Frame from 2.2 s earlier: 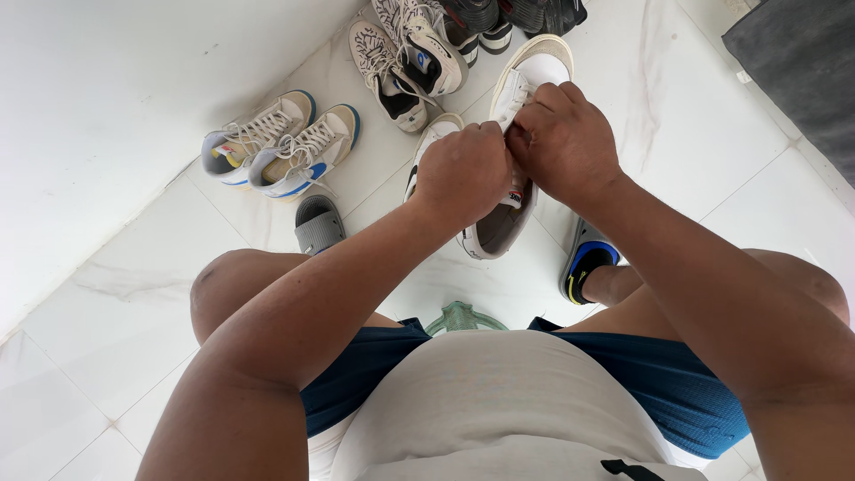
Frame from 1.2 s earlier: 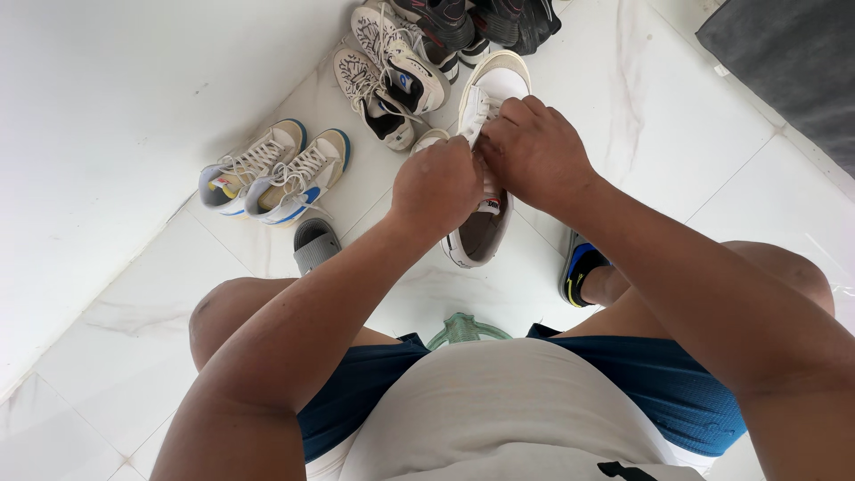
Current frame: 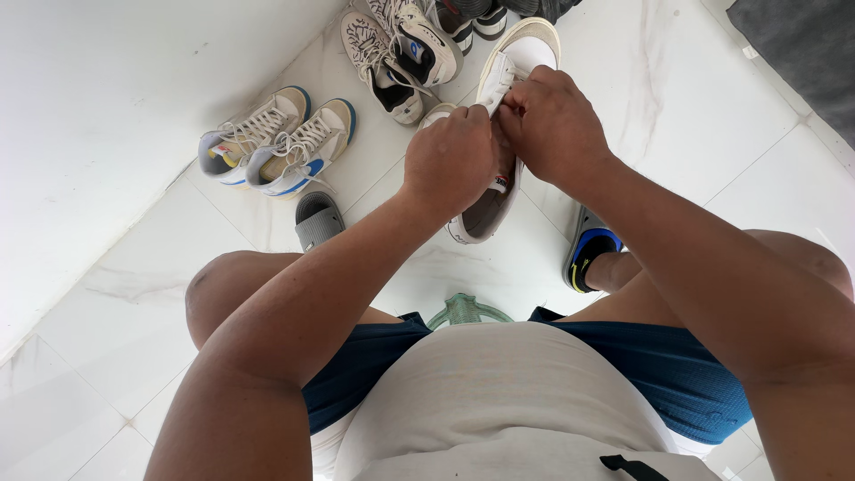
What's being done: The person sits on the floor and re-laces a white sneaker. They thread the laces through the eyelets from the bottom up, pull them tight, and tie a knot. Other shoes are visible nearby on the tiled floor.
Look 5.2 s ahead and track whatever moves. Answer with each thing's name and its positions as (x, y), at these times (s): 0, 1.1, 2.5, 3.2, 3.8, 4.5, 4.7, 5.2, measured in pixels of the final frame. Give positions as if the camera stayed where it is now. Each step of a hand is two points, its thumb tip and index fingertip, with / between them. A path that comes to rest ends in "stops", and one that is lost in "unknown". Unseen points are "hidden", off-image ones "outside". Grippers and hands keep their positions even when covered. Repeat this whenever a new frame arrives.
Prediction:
white low-top sneaker with black swoosh: (505, 134) (465, 110) (507, 128) (513, 121) (503, 129) (538, 99) (533, 103) (502, 133)
white shoelace: (510, 80) (479, 76) (500, 87) (506, 76) (499, 89) (520, 62) (517, 63) (505, 87)
left hand: (487, 135)/(473, 138) (442, 105)/(429, 110) (503, 113)/(490, 81) (486, 104)/(476, 99) (497, 105)/(487, 96) (460, 94)/(451, 97) (455, 96)/(452, 94) (499, 102)/(491, 103)
right hand: (500, 111)/(514, 119) (530, 133)/(549, 134) (518, 104)/(541, 119) (534, 89)/(558, 111) (514, 108)/(540, 125) (565, 68)/(588, 88) (558, 80)/(581, 101) (514, 112)/(540, 127)

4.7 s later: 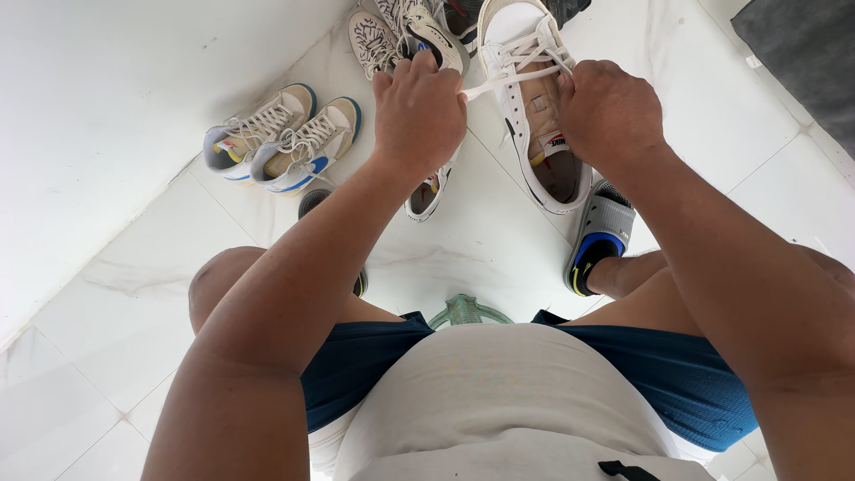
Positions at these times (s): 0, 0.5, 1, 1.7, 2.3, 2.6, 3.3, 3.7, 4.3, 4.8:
white low-top sneaker with black swoosh: (537, 104) (505, 133) (542, 99) (506, 133) (518, 120) (522, 111) (520, 111) (509, 130) (520, 112) (519, 112)
white shoelace: (521, 64) (510, 88) (530, 61) (510, 85) (515, 75) (517, 69) (519, 71) (511, 82) (519, 70) (508, 72)
left hand: (459, 96)/(456, 94) (503, 102)/(495, 103) (464, 98)/(461, 92) (505, 105)/(500, 103) (501, 102)/(494, 104) (495, 98)/(486, 97) (504, 97)/(493, 86) (505, 103)/(495, 105) (505, 97)/(506, 93) (489, 114)/(483, 115)
right hand: (562, 81)/(585, 103) (517, 113)/(543, 128) (570, 71)/(592, 93) (514, 114)/(541, 131) (530, 98)/(558, 122) (542, 87)/(567, 112) (537, 93)/(563, 117) (521, 107)/(548, 127) (537, 90)/(565, 117) (541, 87)/(567, 110)

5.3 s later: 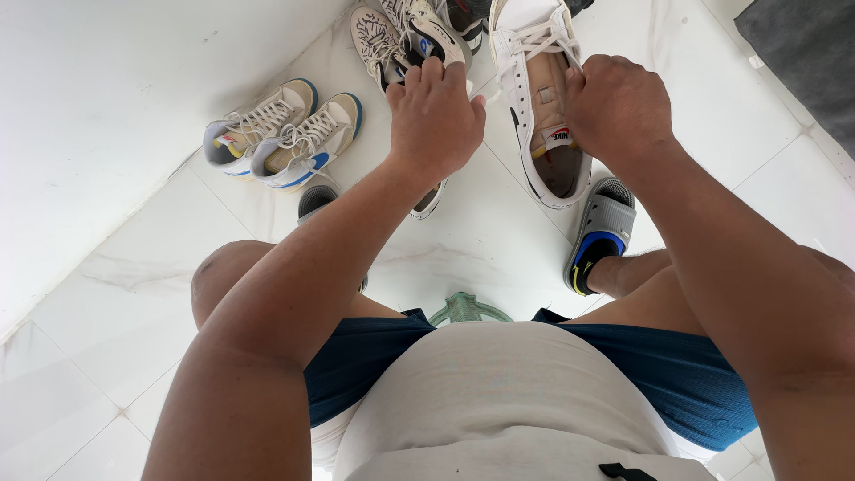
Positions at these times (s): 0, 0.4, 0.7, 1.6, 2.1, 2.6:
white low-top sneaker with black swoosh: (544, 99) (509, 115) (507, 111) (517, 139) (515, 145) (506, 128)
white shoelace: (526, 48) (503, 75) (506, 73) (510, 94) (512, 105) (515, 91)
left hand: (480, 101)/(457, 83) (484, 149)/(488, 129) (470, 116)/(466, 122) (497, 151)/(484, 151) (495, 150)/(483, 135) (488, 136)/(471, 121)
right hand: (572, 73)/(594, 96) (533, 109)/(555, 132) (530, 108)/(533, 132) (518, 116)/(530, 110) (522, 119)/(534, 120) (534, 118)/(545, 115)

